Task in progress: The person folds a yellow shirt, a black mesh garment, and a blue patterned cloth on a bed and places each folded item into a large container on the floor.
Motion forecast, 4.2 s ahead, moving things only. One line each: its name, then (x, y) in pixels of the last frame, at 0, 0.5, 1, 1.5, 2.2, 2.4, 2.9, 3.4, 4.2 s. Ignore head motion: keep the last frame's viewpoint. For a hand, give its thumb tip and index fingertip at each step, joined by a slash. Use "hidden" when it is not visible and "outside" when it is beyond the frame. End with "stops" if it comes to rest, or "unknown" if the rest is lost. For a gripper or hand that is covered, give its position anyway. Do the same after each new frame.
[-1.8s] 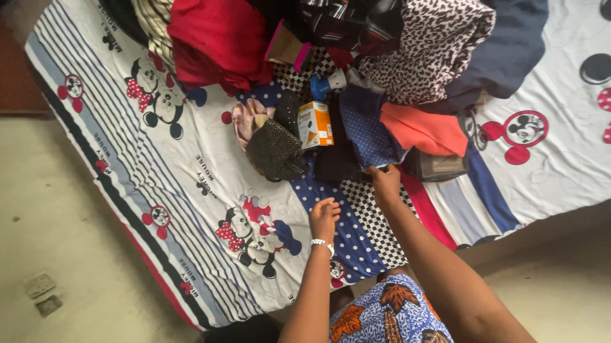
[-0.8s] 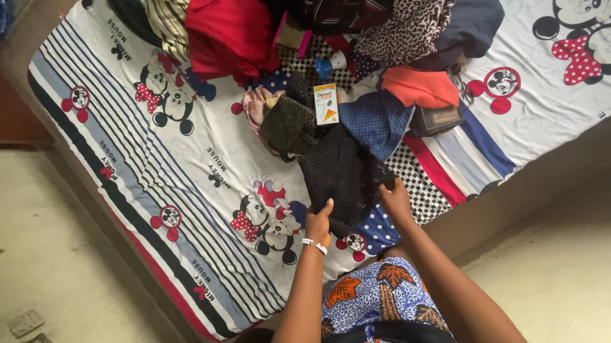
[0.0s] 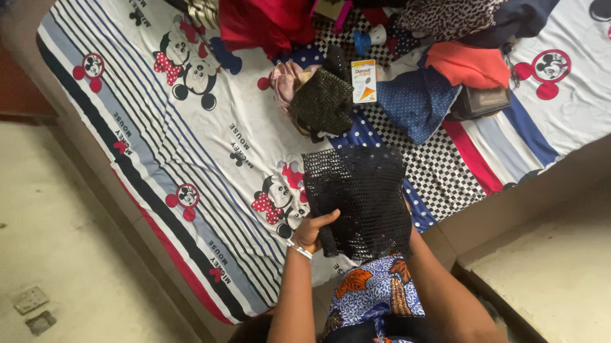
black mesh garment: (357, 200) (345, 179) (342, 177) (327, 185) (289, 195) (294, 192) (296, 197) (308, 202) (309, 207)
left hand: (337, 213)/(341, 202) (309, 226)/(298, 221) (323, 208)/(319, 205) (277, 210)/(275, 207) (213, 236)/(211, 237) (233, 230)/(213, 232) (299, 209)/(291, 196) (326, 217)/(320, 205) (350, 219)/(342, 205)
right hand: (403, 184)/(376, 185) (405, 184)/(412, 180) (370, 190)/(377, 179) (339, 199)/(341, 192) (378, 173)/(386, 166) (376, 174)/(383, 166) (392, 173)/(399, 168) (400, 182)/(406, 180) (398, 190)/(406, 185)

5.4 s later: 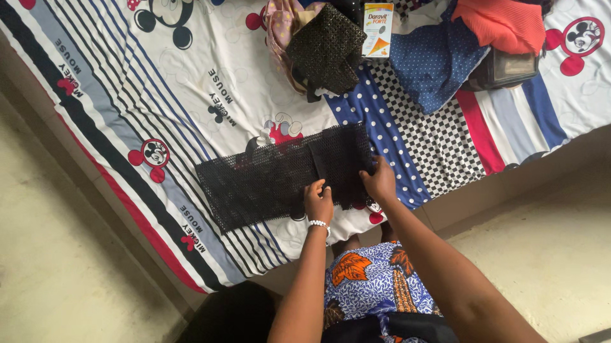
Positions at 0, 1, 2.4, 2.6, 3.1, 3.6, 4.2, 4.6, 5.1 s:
black mesh garment: (288, 177) (287, 172) (306, 157) (307, 157) (269, 150) (273, 167) (282, 170) (303, 187) (375, 255)
left hand: (328, 188)/(323, 181) (306, 176)/(304, 174) (319, 160)/(313, 161) (317, 160)/(311, 163) (251, 164)/(275, 161) (255, 173)/(246, 176) (269, 180)/(275, 172) (281, 203)/(281, 187) (346, 271)/(352, 250)
right hand: (361, 172)/(375, 158) (331, 182)/(334, 162) (357, 149)/(367, 140) (354, 151)/(367, 138) (273, 190)/(270, 160) (294, 173)/(299, 149) (303, 165)/(302, 163) (330, 191)/(333, 175) (408, 307)/(418, 270)

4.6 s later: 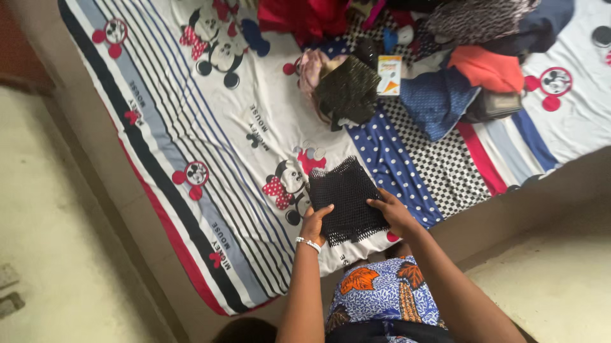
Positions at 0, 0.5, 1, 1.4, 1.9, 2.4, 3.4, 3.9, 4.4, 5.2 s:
black mesh garment: (346, 201) (414, 245) outside outside outside outside outside outside hidden hidden
left hand: (333, 207)/(331, 196) (393, 249)/(396, 236) outside outside outside outside outside outside outside outside
right hand: (371, 201)/(371, 191) (445, 279)/(450, 252) outside outside outside outside outside outside outside outside

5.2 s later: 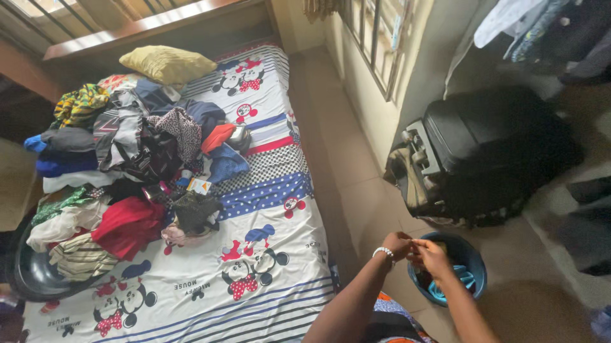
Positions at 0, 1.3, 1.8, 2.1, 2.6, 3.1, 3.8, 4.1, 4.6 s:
dark gold-speckled mesh cloth: (196, 211) (196, 211) (196, 211) (200, 197) (219, 191) (253, 191) (268, 215) (267, 214) (271, 219)
left hand: (411, 241)/(413, 239) (273, 179)/(275, 182) (231, 183)/(222, 193) (216, 183)/(207, 187) (209, 186)/(207, 186) (242, 190)/(238, 184) (260, 235)/(264, 236) (259, 236)/(263, 239) (273, 242)/(274, 247)
right hand: (415, 241)/(409, 240) (278, 179)/(278, 182) (263, 173)/(263, 177) (265, 170)/(264, 174) (253, 171)/(253, 175) (259, 180)/(260, 183) (264, 200)/(270, 199) (262, 209)/(269, 207) (280, 224)/(288, 220)

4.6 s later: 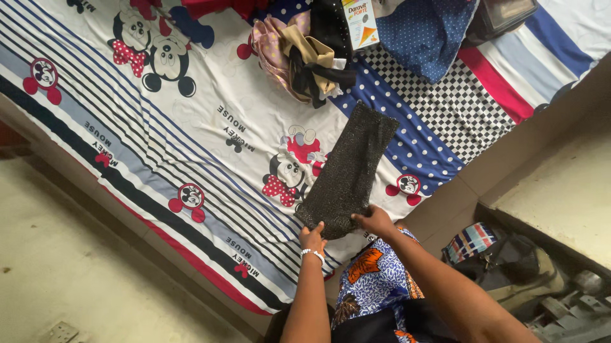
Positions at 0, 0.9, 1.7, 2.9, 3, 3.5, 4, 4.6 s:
dark gold-speckled mesh cloth: (348, 171) (355, 172) (360, 175) (365, 171) (366, 170) (370, 159) (369, 161) (361, 161)
left hand: (323, 223)/(318, 219) (339, 185)/(345, 177) (325, 213)/(322, 212) (324, 221)/(323, 222) (323, 218)/(319, 219) (314, 191)/(308, 190) (364, 196)/(362, 187) (391, 189)/(383, 168)
right hand: (353, 217)/(364, 216) (397, 143)/(395, 141) (415, 166)/(418, 184) (423, 165)/(437, 163) (426, 167)/(439, 166) (427, 154)/(436, 151) (410, 176)/(407, 164) (415, 159)/(418, 153)

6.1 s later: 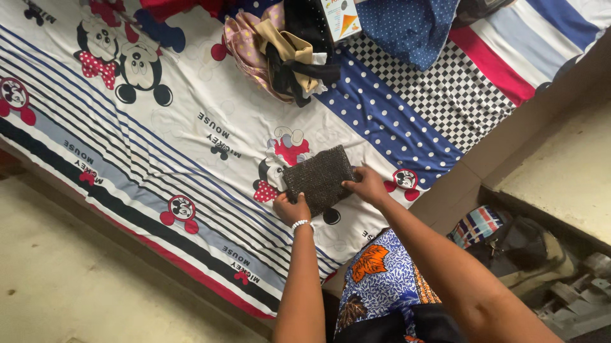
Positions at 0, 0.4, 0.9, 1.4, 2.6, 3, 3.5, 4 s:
dark gold-speckled mesh cloth: (321, 179) (332, 173) (385, 208) (490, 311) outside outside outside outside
left hand: (302, 193)/(286, 195) (309, 177)/(330, 179) (379, 220)/(383, 197) outside/(507, 324) outside outside outside outside
right hand: (345, 183)/(353, 173) (355, 187)/(354, 172) (422, 233)/(429, 212) (520, 318)/(514, 297) outside outside outside outside

